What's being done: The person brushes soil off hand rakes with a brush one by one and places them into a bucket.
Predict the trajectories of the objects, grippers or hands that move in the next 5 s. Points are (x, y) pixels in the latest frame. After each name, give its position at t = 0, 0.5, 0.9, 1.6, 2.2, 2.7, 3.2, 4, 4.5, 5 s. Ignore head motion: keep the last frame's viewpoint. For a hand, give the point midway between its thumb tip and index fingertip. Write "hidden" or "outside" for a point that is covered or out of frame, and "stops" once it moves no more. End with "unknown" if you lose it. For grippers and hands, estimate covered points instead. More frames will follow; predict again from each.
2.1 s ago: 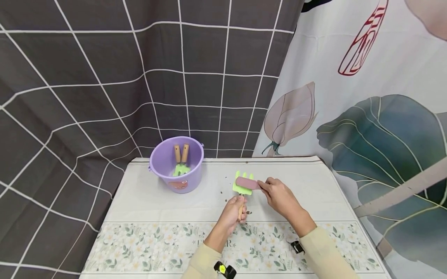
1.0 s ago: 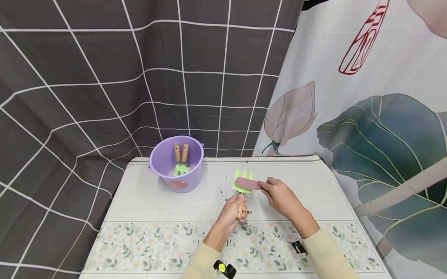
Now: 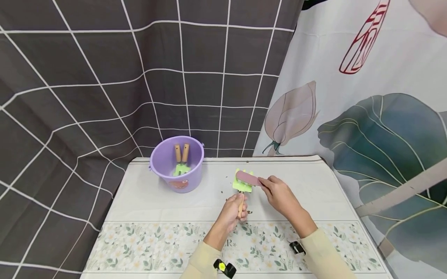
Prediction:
green hand rake with wooden handle: (242, 191) (243, 191) (244, 194) (243, 192) (242, 192) (242, 192) (237, 192) (225, 186) (194, 176) (169, 168)
pink cleaning brush: (256, 181) (255, 184) (256, 183) (255, 182) (254, 181) (259, 170) (266, 174) (268, 192) (271, 200) (273, 200)
left hand: (248, 197) (248, 197) (248, 199) (247, 198) (246, 198) (246, 199) (242, 198) (230, 193) (198, 183) (168, 175)
right hand: (263, 183) (261, 186) (263, 183) (262, 183) (260, 182) (264, 172) (273, 177) (276, 197) (278, 205) (282, 206)

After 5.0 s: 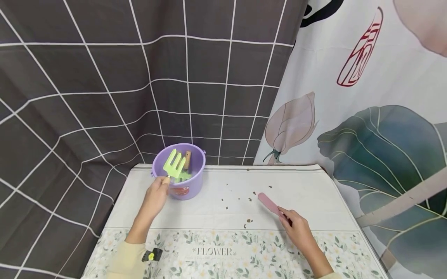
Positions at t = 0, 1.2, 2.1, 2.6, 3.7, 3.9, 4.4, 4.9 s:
green hand rake with wooden handle: (171, 174) (175, 174) (181, 173) stops
left hand: (170, 181) (172, 169) (179, 165) (180, 169) (177, 180) (184, 190) (198, 207) (207, 213)

